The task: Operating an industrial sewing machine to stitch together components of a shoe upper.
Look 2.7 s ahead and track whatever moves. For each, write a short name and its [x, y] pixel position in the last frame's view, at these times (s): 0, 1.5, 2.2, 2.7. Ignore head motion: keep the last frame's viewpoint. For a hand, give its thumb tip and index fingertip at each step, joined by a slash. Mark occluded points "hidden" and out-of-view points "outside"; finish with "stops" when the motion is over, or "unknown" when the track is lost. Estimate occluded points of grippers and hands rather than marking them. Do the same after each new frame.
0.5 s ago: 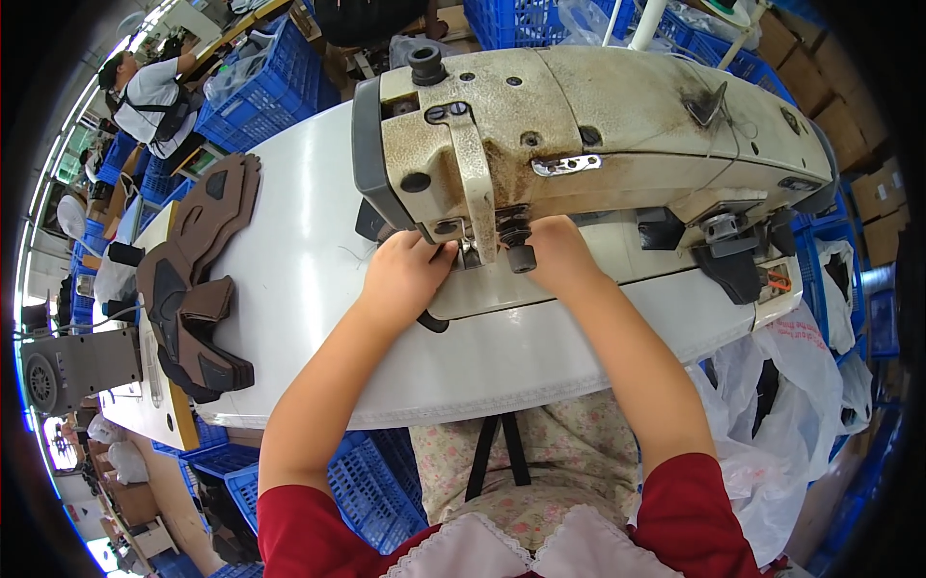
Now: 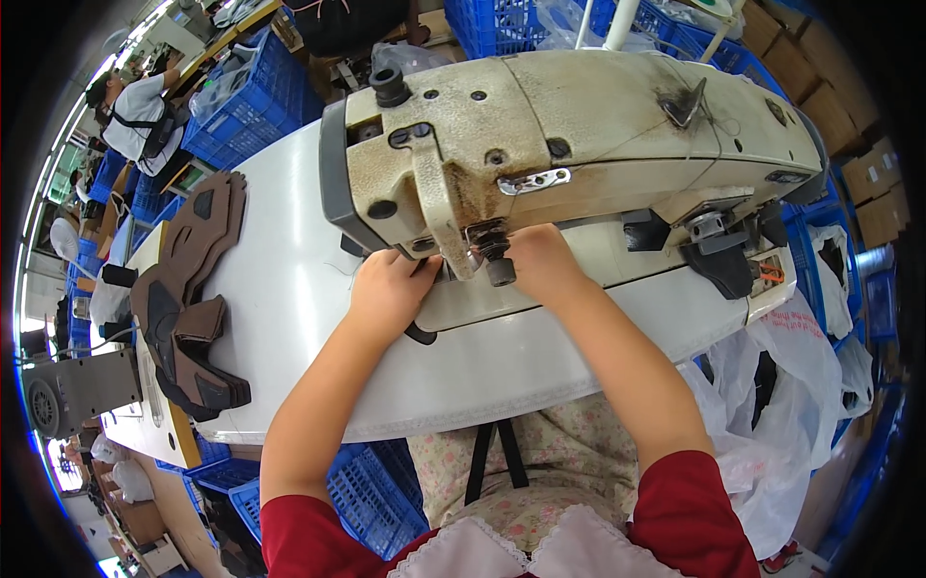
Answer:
left hand: [437, 265]/[433, 261] [433, 265]/[435, 262] [400, 263]/[418, 241] [384, 241]/[396, 219]
right hand: [497, 256]/[485, 249] [493, 256]/[481, 252] [614, 328]/[605, 311] [760, 277]/[762, 264]

